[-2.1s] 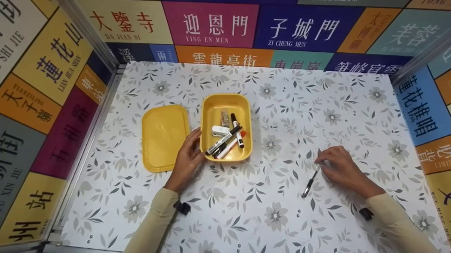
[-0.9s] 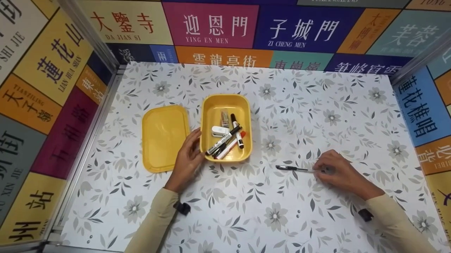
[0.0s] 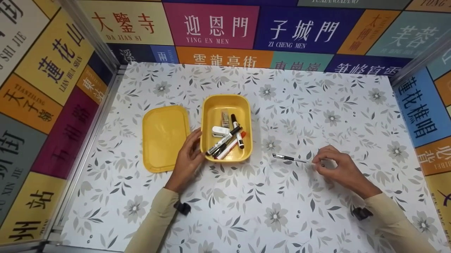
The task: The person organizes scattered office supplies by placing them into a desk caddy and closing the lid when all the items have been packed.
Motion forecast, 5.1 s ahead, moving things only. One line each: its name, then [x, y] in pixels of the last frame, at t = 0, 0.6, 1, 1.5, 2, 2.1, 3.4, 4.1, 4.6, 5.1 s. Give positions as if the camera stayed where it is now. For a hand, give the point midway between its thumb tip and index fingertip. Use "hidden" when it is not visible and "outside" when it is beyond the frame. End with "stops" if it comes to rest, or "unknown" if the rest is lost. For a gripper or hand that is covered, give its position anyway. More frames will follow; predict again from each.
clear pen with black cap: [298, 160] [295, 159] [287, 150] [276, 140] [266, 129] [265, 128] [252, 120] [239, 119] [231, 117] [225, 120]
right hand: [318, 162] [313, 156] [306, 148] [294, 139] [285, 128] [284, 126] [269, 118] [256, 116] [247, 115] [239, 119]

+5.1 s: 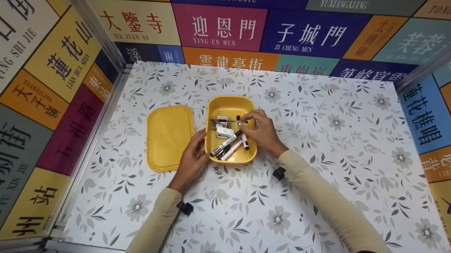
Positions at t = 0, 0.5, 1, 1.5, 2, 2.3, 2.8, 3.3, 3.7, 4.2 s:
left hand: [213, 139] [213, 139] [212, 139] [210, 139] [196, 144] [185, 149] [170, 155] [163, 157] [160, 159] [152, 160]
right hand: [244, 120] [245, 123] [249, 125] [245, 128] [223, 143] [207, 154] [196, 162] [197, 160] [199, 154] [192, 157]

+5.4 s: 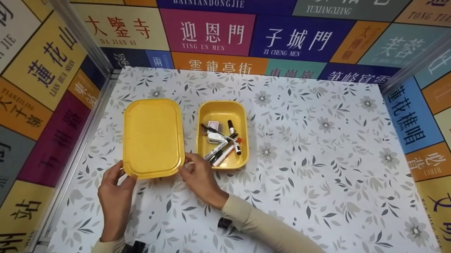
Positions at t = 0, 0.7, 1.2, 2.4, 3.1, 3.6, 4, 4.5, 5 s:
yellow plastic lid: [154, 138] [178, 132] [195, 133] [228, 131] [232, 123] [232, 121] [229, 121] [227, 123] [222, 124]
left hand: [135, 162] [158, 157] [176, 157] [208, 150] [215, 151] [222, 153] [226, 144] [234, 115] [238, 108]
right hand: [185, 159] [207, 155] [224, 155] [256, 155] [259, 146] [253, 142] [250, 141] [245, 143] [235, 146]

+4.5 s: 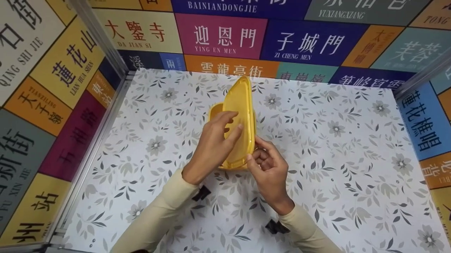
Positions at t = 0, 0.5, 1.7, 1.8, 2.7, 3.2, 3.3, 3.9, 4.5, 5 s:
yellow plastic lid: [238, 124] [233, 125] [225, 126] [225, 127] [228, 131] [232, 130] [231, 130] [230, 131] [229, 134] [231, 135]
left hand: [245, 116] [249, 110] [220, 114] [219, 115] [211, 122] [210, 121] [209, 120] [209, 123] [209, 123] [213, 125]
right hand: [255, 144] [245, 147] [226, 158] [226, 159] [256, 139] [260, 131] [260, 131] [258, 134] [254, 142] [259, 143]

